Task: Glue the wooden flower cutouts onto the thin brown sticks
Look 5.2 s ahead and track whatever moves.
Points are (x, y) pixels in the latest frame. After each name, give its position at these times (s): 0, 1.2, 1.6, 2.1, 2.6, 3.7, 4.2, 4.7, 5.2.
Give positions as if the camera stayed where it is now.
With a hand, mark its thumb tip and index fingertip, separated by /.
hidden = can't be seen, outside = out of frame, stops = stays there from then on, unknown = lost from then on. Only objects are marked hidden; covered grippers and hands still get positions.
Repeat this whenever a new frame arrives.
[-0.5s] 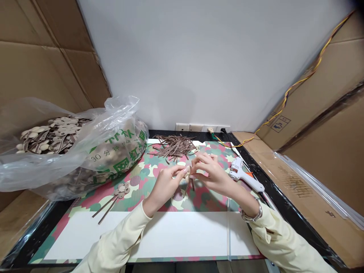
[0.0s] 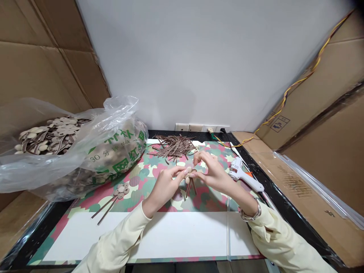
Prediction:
left hand: (189, 171)/(192, 174) (188, 171)/(186, 171) (189, 174)/(189, 174) (189, 174)/(189, 172) (185, 169)/(187, 169) (187, 174)/(192, 173) (186, 171)/(190, 169) (184, 169)/(184, 168) (185, 169)/(185, 167)
right hand: (191, 172)/(196, 168) (192, 176)/(191, 166) (193, 178)/(192, 167) (194, 177)/(193, 164) (189, 178)/(187, 169) (191, 177)/(191, 163) (193, 175)/(193, 161) (192, 177)/(192, 163) (189, 180)/(191, 164)

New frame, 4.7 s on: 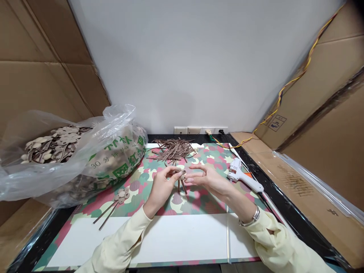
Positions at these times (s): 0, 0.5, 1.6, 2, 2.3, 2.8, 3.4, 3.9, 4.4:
left hand: (181, 172)/(182, 171) (183, 172)/(183, 170) (182, 173)/(182, 166) (175, 165)/(175, 171) (181, 170)/(182, 183) (180, 169)/(181, 182) (179, 169)/(182, 182) (180, 171)/(184, 179) (184, 179)/(185, 172)
right hand: (189, 180)/(190, 166) (186, 182)/(189, 167) (185, 177)/(184, 184) (189, 174)/(186, 177) (190, 177)/(183, 174) (193, 178)/(187, 161) (192, 182)/(185, 168) (192, 183)/(191, 166) (192, 175)/(202, 148)

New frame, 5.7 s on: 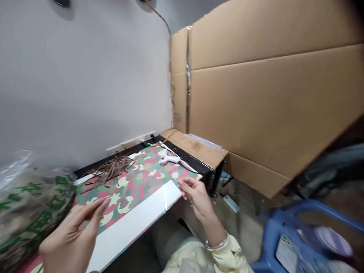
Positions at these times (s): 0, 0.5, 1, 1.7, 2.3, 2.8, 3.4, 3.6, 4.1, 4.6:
right hand: (178, 182)/(177, 182) (171, 236)/(169, 234) (181, 222)/(184, 234) (177, 231)/(177, 230) (184, 225)/(188, 222) (178, 247)/(180, 234) outside outside outside outside

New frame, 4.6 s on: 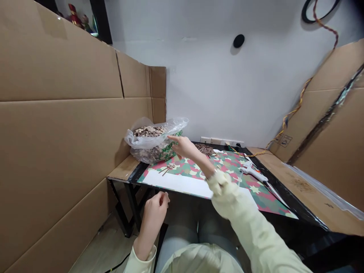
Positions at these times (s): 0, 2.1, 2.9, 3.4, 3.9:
wooden flower cutout with brown sticks: (169, 167) (257, 165) (167, 165) (165, 170) (168, 168)
right hand: (174, 148)/(167, 137) (268, 169)/(270, 159) (168, 162)/(168, 158) (160, 164)/(162, 160) (166, 162)/(167, 160)

